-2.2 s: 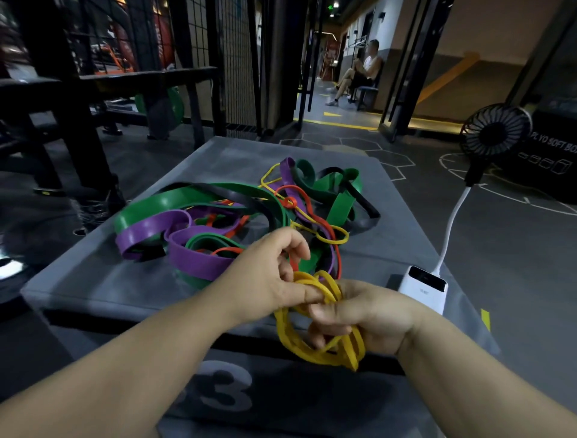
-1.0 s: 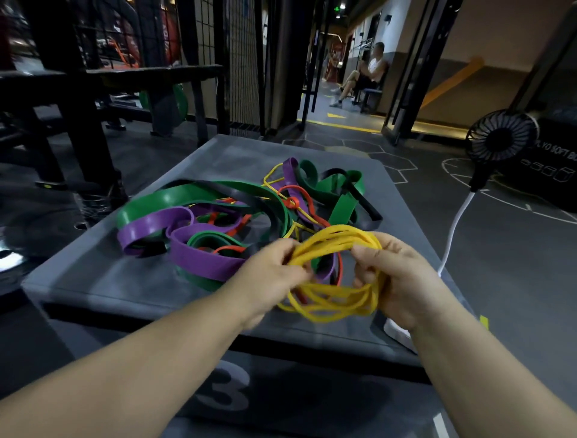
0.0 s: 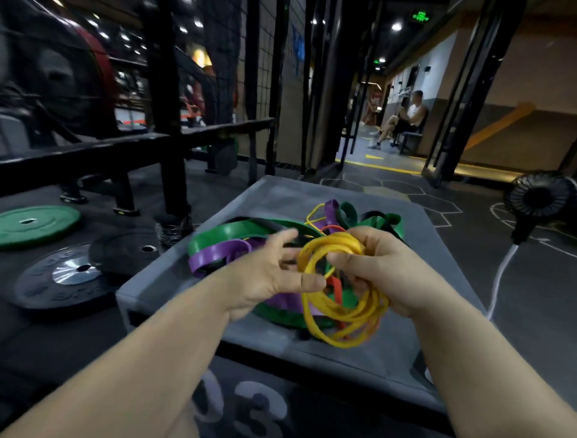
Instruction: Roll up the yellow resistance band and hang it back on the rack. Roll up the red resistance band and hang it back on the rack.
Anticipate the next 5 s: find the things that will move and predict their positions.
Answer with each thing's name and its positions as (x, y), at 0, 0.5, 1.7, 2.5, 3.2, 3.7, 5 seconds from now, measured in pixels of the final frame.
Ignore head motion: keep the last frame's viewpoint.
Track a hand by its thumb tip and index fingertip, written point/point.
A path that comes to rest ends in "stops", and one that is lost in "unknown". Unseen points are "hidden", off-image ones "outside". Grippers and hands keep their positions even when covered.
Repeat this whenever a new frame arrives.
coiled yellow resistance band: (343, 291) outside hidden hidden hidden hidden hidden
tangle of green, purple and black bands: (257, 248) (257, 248) (257, 248) (257, 248) (257, 248) (257, 248) (277, 258)
left hand: (329, 291)/(307, 234) outside unknown
right hand: (325, 255)/(336, 257) outside unknown

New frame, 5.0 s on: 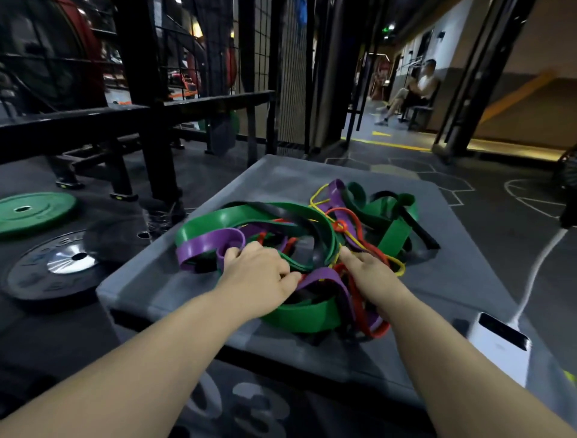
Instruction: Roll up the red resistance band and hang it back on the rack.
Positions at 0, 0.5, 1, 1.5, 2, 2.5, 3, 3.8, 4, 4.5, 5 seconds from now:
knotted yellow resistance band: (353, 239) (357, 251) (366, 236) (352, 273) (380, 225) (364, 264) (381, 270) (374, 281) (376, 272) (351, 271) (366, 284)
red resistance band: (353, 237) (353, 237) (353, 237) (377, 301) (361, 232) (365, 296) (395, 310) (394, 302) (351, 249) stops
tangle of green, purple and black bands: (275, 248) (262, 266) (261, 263) (265, 262) (271, 231) (263, 239) (270, 256) (264, 246) stops
left hand: (300, 267)/(280, 282) (292, 312)/(287, 285) (299, 294)/(299, 278) (317, 296)/(331, 286) (311, 249)/(314, 221) (320, 301)/(307, 245) (342, 297)/(354, 263) (343, 296)/(326, 299) (347, 297)/(347, 299) (343, 257)/(349, 273) (379, 293)/(378, 307)
right hand: (340, 247)/(340, 261) (311, 272)/(324, 261) (399, 232)/(394, 217) (351, 306)/(366, 297) (391, 227)/(415, 259) (379, 304)/(398, 303) (400, 281)/(396, 302) (422, 331)/(425, 329) (420, 291)/(401, 275) (359, 322)/(342, 297) (379, 247)/(340, 277)

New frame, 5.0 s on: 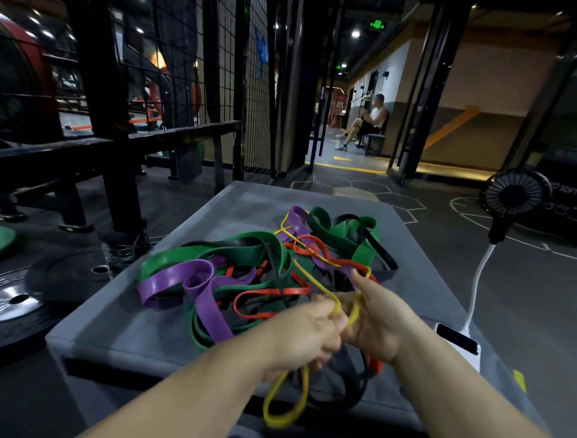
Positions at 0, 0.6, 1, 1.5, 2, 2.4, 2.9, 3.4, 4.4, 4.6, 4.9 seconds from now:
knotted yellow resistance band: (335, 307) (304, 311) (353, 311) (343, 324) (316, 319) (299, 329) (319, 295) (359, 332) (347, 326) (342, 335) (276, 328)
red resistance band: (311, 266) (311, 266) (311, 266) (311, 266) (342, 296) (375, 296) (357, 309) (303, 305) stops
left hand: (347, 314)/(347, 328) (292, 267)/(321, 292) (362, 335)/(362, 354) (318, 284)/(329, 325) (321, 332)/(332, 328) (311, 301)/(322, 312) (326, 295)/(338, 314) (370, 357)/(369, 381) (346, 326)/(354, 347) (295, 258)/(313, 279) (285, 260)/(298, 267)
right hand: (344, 270)/(311, 302) (298, 302)/(316, 354) (341, 268)/(315, 290) (322, 286)/(319, 314) (326, 298)/(310, 321) (388, 262)/(371, 271) (356, 297)/(361, 327) (344, 284)/(327, 291) (336, 272)/(323, 278) (326, 281)/(318, 292) (306, 317)/(300, 329)

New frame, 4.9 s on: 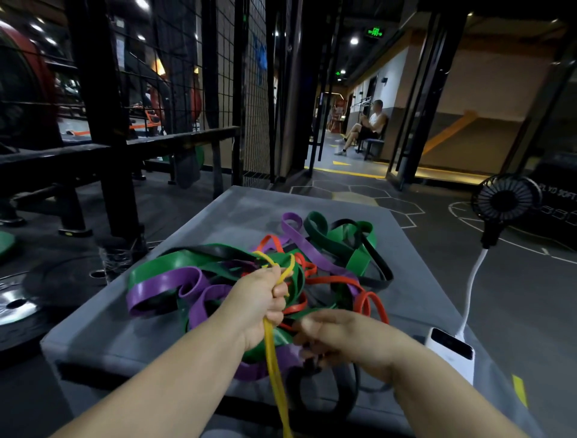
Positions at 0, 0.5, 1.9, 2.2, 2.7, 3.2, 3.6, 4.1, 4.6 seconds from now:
knotted yellow resistance band: (270, 332) (331, 322) (318, 307) (303, 287) (333, 273) (380, 302) (335, 339) (348, 303) (336, 333)
left hand: (279, 265)/(292, 272) (335, 327)/(339, 347) (315, 276)/(318, 302) (277, 240)/(280, 265) (285, 266)/(286, 287) (311, 338)/(307, 344) (327, 293)/(330, 291) (293, 289)/(292, 300) (325, 290)/(326, 280)
right hand: (299, 321)/(294, 333) (314, 268)/(297, 295) (324, 308)/(315, 255) (308, 312)/(322, 331) (371, 230)/(366, 260) (420, 217)/(441, 188) (322, 267)/(303, 294) (334, 262)/(352, 298) (323, 282)/(319, 333)

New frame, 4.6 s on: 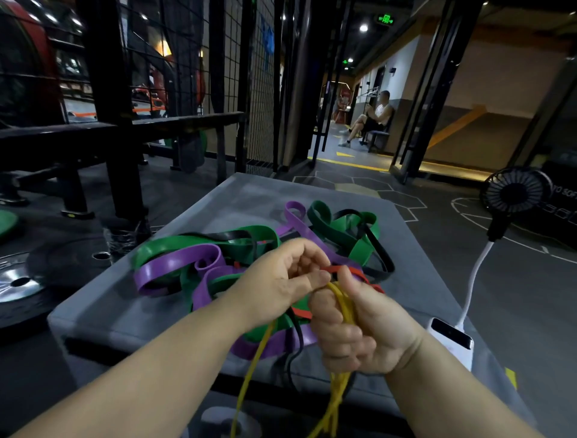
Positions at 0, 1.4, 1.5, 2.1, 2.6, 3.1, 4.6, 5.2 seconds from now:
knotted yellow resistance band: (343, 316) (342, 316) (359, 309) (400, 294) (400, 306) (396, 300) (339, 367) (336, 321)
left hand: (332, 274)/(333, 265) (326, 258)/(333, 289) (335, 286)/(343, 308) (342, 348)/(344, 354) (347, 330)/(344, 335) (335, 351)/(345, 352) (334, 270)/(334, 288) (334, 285)/(338, 283)
right hand: (332, 265)/(326, 315) (372, 225)/(374, 251) (395, 213)/(394, 236) (473, 213)/(456, 220) (463, 222)/(443, 222) (455, 219)/(443, 210) (318, 287)/(323, 313) (356, 235)/(356, 262)

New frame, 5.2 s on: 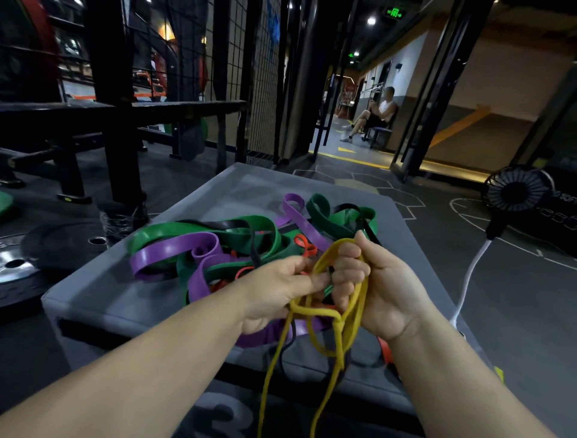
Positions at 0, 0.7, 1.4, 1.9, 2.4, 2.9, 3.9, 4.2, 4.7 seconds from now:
knotted yellow resistance band: (332, 312) (337, 297) (342, 285) (341, 287) (335, 283) (345, 299) (335, 316) (370, 291) (399, 291)
left hand: (331, 275)/(335, 275) (327, 245)/(310, 254) (349, 302)/(351, 298) (354, 295)/(348, 290) (351, 340)/(343, 300) (346, 266)/(329, 261) (336, 279)/(343, 285) (339, 342)/(330, 355) (342, 322)/(346, 326)
right hand: (356, 226)/(355, 253) (367, 223)/(361, 238) (377, 227)/(372, 241) (374, 226)/(368, 243) (363, 229)/(358, 247) (362, 227)/(355, 248) (359, 221)/(366, 252) (457, 190)/(456, 214) (435, 206)/(436, 219)

